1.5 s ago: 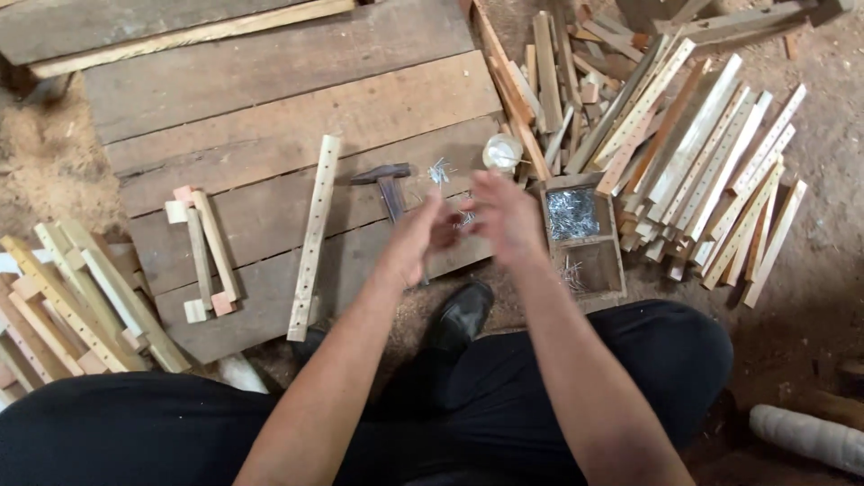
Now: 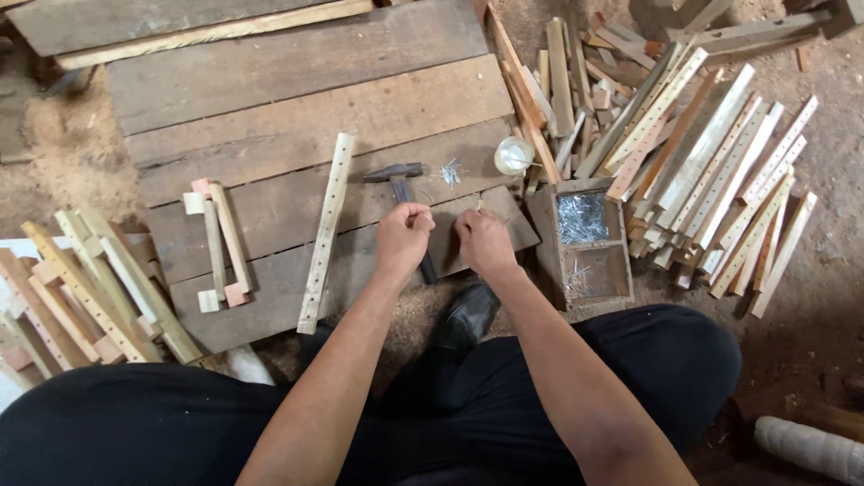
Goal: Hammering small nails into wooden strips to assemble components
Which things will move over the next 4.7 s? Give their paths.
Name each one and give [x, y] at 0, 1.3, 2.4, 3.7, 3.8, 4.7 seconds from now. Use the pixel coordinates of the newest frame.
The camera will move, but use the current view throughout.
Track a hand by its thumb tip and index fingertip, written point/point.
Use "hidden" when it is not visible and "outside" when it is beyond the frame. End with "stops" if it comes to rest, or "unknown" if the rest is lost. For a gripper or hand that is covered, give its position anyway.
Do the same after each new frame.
dark-handled hammer: [406, 205] [406, 205] [443, 173] [393, 199] [392, 200] [396, 207]
left hand: [428, 217]/[430, 215] [353, 197]/[354, 195] [362, 191]/[364, 188] [366, 199]/[367, 191] [367, 196]/[368, 193] [373, 202]/[372, 193]
right hand: [461, 226]/[462, 231] [360, 192]/[357, 192] [428, 192]/[440, 171] [402, 220]/[395, 190] [399, 223]/[392, 186] [404, 225]/[398, 193]

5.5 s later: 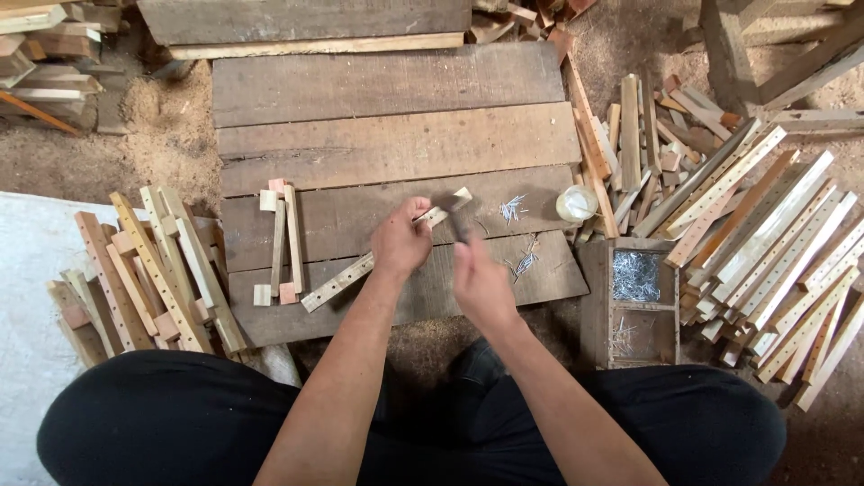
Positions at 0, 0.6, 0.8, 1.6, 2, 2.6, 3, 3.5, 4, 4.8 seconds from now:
wooden strip with drilled holes: [386, 250] [383, 249] [384, 254] [389, 227] [397, 277] [392, 283] [372, 274] [369, 271] stops
dark-handled hammer: [462, 236] [467, 230] [478, 231] [466, 244] [466, 244] [466, 244] [466, 244] [466, 244] [477, 236] [438, 240]
left hand: [427, 228]/[429, 210] [425, 225]/[428, 208] [417, 224]/[410, 212] [404, 242]/[387, 203] [432, 260]/[421, 256] [426, 251]/[411, 234] [408, 237]/[390, 214] [395, 227]/[399, 225] [396, 225]/[397, 222] [407, 233]/[408, 226]
right hand: [446, 251]/[453, 236] [457, 242]/[465, 256] [474, 249]/[482, 233] [455, 247]/[451, 248] [512, 231]/[514, 225] [522, 226]/[519, 226] [453, 228]/[445, 216] [419, 223]/[424, 210] [459, 241]/[471, 248] [445, 253]/[444, 224]

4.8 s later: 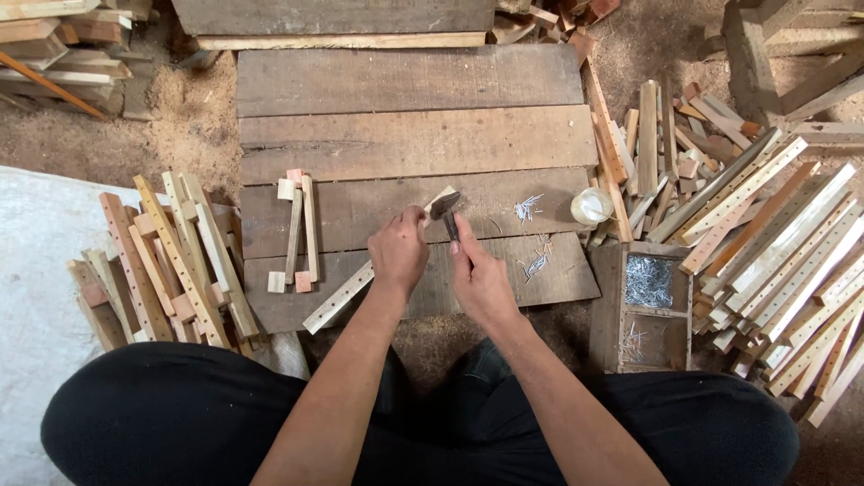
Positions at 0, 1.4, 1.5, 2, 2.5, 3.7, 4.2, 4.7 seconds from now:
dark-handled hammer: [454, 235] [476, 218] [475, 218] [457, 226] [461, 231] [447, 236] stops
left hand: [421, 227]/[423, 221] [450, 222]/[452, 223] [451, 220]/[456, 220] [407, 220]/[409, 217] [413, 219]/[414, 215] [417, 221]/[418, 223] stops
right hand: [460, 248]/[460, 220] [455, 228]/[456, 228] [458, 231]/[457, 230] [451, 232]/[459, 199] [459, 232]/[463, 205] [448, 251]/[448, 218] [450, 251]/[451, 217] [452, 250]/[456, 221]

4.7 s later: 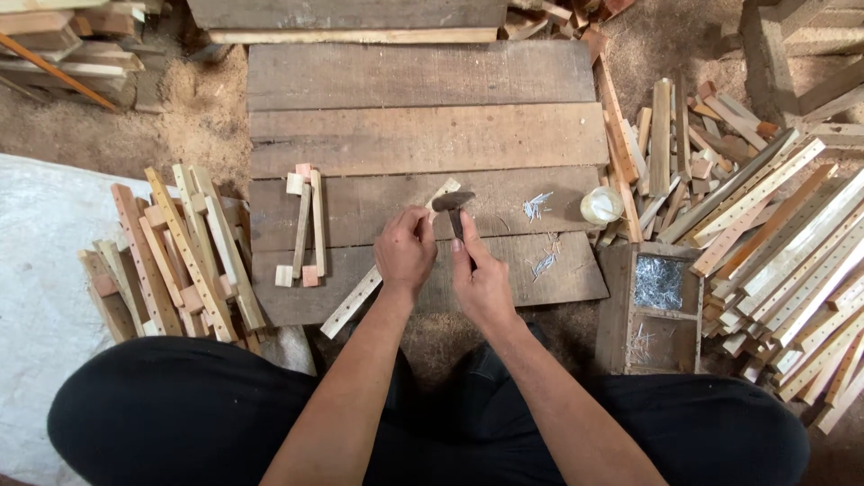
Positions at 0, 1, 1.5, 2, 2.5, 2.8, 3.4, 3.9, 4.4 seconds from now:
wooden strip with drilled holes: [390, 259] [389, 260] [390, 260] [390, 259] [388, 260] [389, 259] [389, 260] [432, 252] [429, 245]
dark-handled hammer: [459, 232] [454, 231] [449, 235] [450, 233] [443, 234] [457, 238] [441, 235] [487, 260] [485, 261]
left hand: [427, 218]/[429, 218] [428, 219]/[428, 213] [418, 225]/[416, 204] [423, 225]/[419, 216] [417, 227]/[419, 220] [417, 225]/[420, 219] [418, 226]/[417, 218] [421, 191]/[447, 204] [418, 187]/[457, 195]
right hand: [460, 247]/[465, 219] [457, 245]/[457, 213] [449, 249]/[449, 217] [442, 246]/[447, 211] [443, 243]/[446, 211] [454, 249]/[454, 222] [440, 247]/[441, 211] [490, 247]/[488, 256] [420, 316]/[416, 311]

